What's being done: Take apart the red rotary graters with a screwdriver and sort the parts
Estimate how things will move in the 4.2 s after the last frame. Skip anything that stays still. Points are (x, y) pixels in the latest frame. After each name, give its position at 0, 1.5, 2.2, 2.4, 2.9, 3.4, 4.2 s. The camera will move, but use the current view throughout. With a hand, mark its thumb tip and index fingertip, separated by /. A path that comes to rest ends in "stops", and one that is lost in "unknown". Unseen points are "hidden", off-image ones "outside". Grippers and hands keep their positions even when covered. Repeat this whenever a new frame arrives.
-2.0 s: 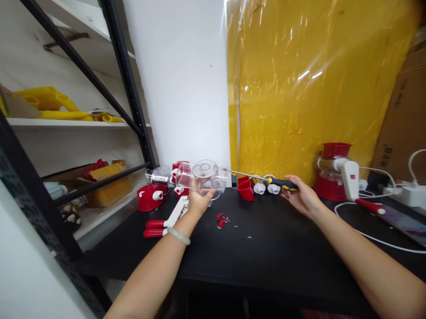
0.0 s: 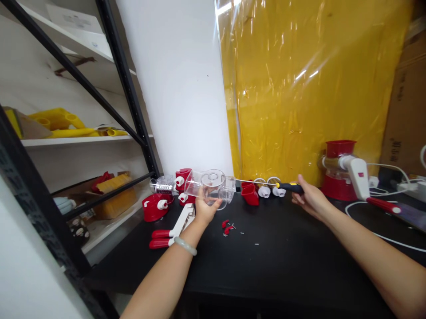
clear plastic grater housing: (211, 187) (217, 188) (219, 186) (215, 185) (233, 198) (237, 201) (238, 199)
black and yellow screwdriver: (283, 186) (285, 185) (286, 192) (283, 197) (283, 202) (283, 203) (285, 197)
left hand: (221, 198)/(210, 187) (225, 201)/(213, 186) (225, 198)/(216, 186) (222, 193)/(216, 187) (237, 211)/(226, 194) (239, 215)/(230, 192) (242, 220)/(241, 220)
right hand: (295, 178)/(293, 183) (295, 177)/(298, 183) (295, 184)/(295, 188) (291, 187)/(293, 191) (289, 188)/(291, 193) (288, 188)/(292, 193) (291, 185)/(294, 190)

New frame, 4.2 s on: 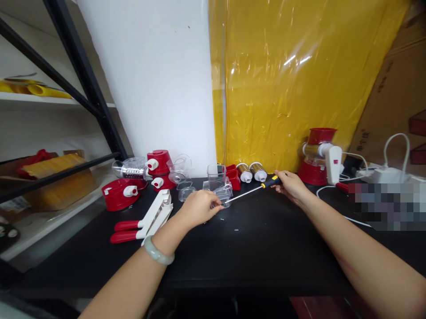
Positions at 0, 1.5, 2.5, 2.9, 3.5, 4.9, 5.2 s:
clear plastic grater housing: (218, 186) (195, 172) (197, 174) (197, 174) (195, 174) stops
black and yellow screwdriver: (266, 183) (278, 148) (277, 166) (273, 168) (269, 169) (265, 173) (266, 172)
left hand: (222, 207)/(220, 208) (201, 177)/(201, 179) (207, 180)/(202, 181) (209, 181)/(201, 180) (208, 179)/(202, 184) (207, 181)/(194, 177) (207, 181)/(193, 176)
right hand: (273, 172)/(276, 176) (298, 132)/(298, 141) (293, 157)/(295, 167) (288, 163)/(290, 165) (287, 167)/(287, 165) (278, 166)/(275, 169) (286, 162)/(277, 170)

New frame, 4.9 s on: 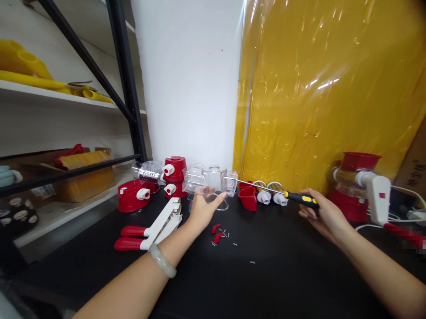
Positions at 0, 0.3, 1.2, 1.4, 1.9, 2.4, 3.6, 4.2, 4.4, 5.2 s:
right hand: (309, 189)/(303, 193) (319, 186)/(306, 194) (315, 187)/(304, 194) (309, 192)/(307, 193) (308, 192)/(307, 191) (306, 192)/(305, 194) (306, 194)/(305, 192) (309, 193)/(303, 191) (302, 190)/(300, 199) (298, 193)/(300, 194)

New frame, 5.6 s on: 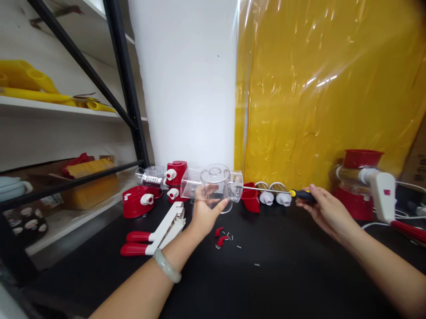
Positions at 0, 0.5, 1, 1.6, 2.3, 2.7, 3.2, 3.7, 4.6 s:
clear plastic grater housing: (213, 184) (214, 185) (212, 185) (206, 178) (211, 179) (211, 179) (210, 184) stops
black and yellow screwdriver: (297, 194) (298, 196) (296, 192) (289, 195) (281, 207) (282, 207) (291, 196) (290, 194) (296, 195)
left hand: (225, 199)/(210, 187) (226, 201)/(209, 187) (225, 199)/(208, 187) (219, 193)/(203, 180) (220, 195)/(203, 178) (220, 195)/(205, 179) (225, 196)/(209, 189) (224, 196)/(209, 189) (226, 200)/(210, 189)
right hand: (308, 185)/(308, 193) (308, 185)/(313, 201) (309, 187)/(308, 189) (303, 189)/(300, 199) (285, 218)/(282, 208) (289, 208)/(285, 209) (320, 183)/(304, 192) (316, 184)/(307, 193) (321, 182)/(309, 192)

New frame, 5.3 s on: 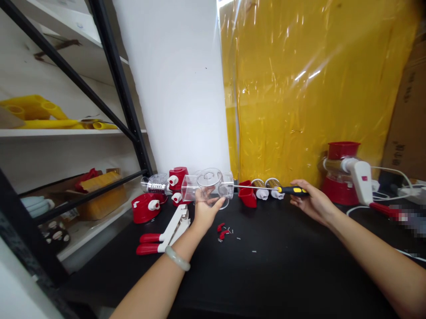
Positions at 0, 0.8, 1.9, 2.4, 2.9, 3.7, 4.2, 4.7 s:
clear plastic grater housing: (208, 186) (207, 186) (207, 185) (204, 185) (218, 182) (218, 186) (217, 185) (211, 181)
black and yellow screwdriver: (284, 190) (283, 191) (281, 190) (278, 190) (283, 192) (290, 196) (288, 200) (285, 195)
left hand: (222, 198)/(208, 189) (222, 198)/(207, 189) (220, 196)/(205, 188) (219, 195)/(204, 188) (217, 195)/(205, 178) (219, 197)/(208, 184) (218, 196)/(208, 184) (212, 191)/(203, 185)

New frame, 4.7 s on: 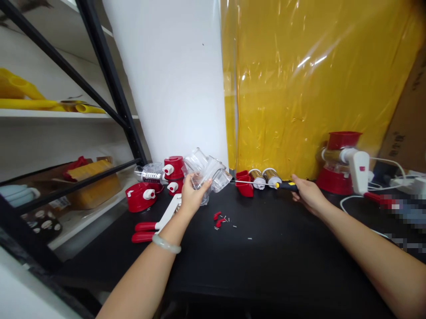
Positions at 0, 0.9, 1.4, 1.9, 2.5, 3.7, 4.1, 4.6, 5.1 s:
clear plastic grater housing: (207, 171) (199, 168) (186, 166) (190, 163) (192, 163) (190, 163) (200, 153) (236, 130) (234, 131)
black and yellow screwdriver: (281, 185) (272, 205) (267, 192) (259, 198) (258, 198) (253, 200) (252, 205) (257, 198) (256, 200)
left hand: (208, 181)/(199, 175) (201, 178)/(192, 172) (189, 174)/(178, 169) (193, 174)/(180, 166) (196, 173)/(183, 167) (194, 173)/(182, 165) (203, 165)/(188, 150) (233, 144)/(221, 122) (231, 145)/(218, 120)
right hand: (289, 176)/(295, 189) (278, 210)/(280, 202) (268, 198)/(270, 198) (261, 205)/(262, 204) (259, 205)/(261, 205) (258, 207)/(253, 205) (253, 213)/(254, 209) (253, 211)/(250, 204) (255, 208)/(251, 197)

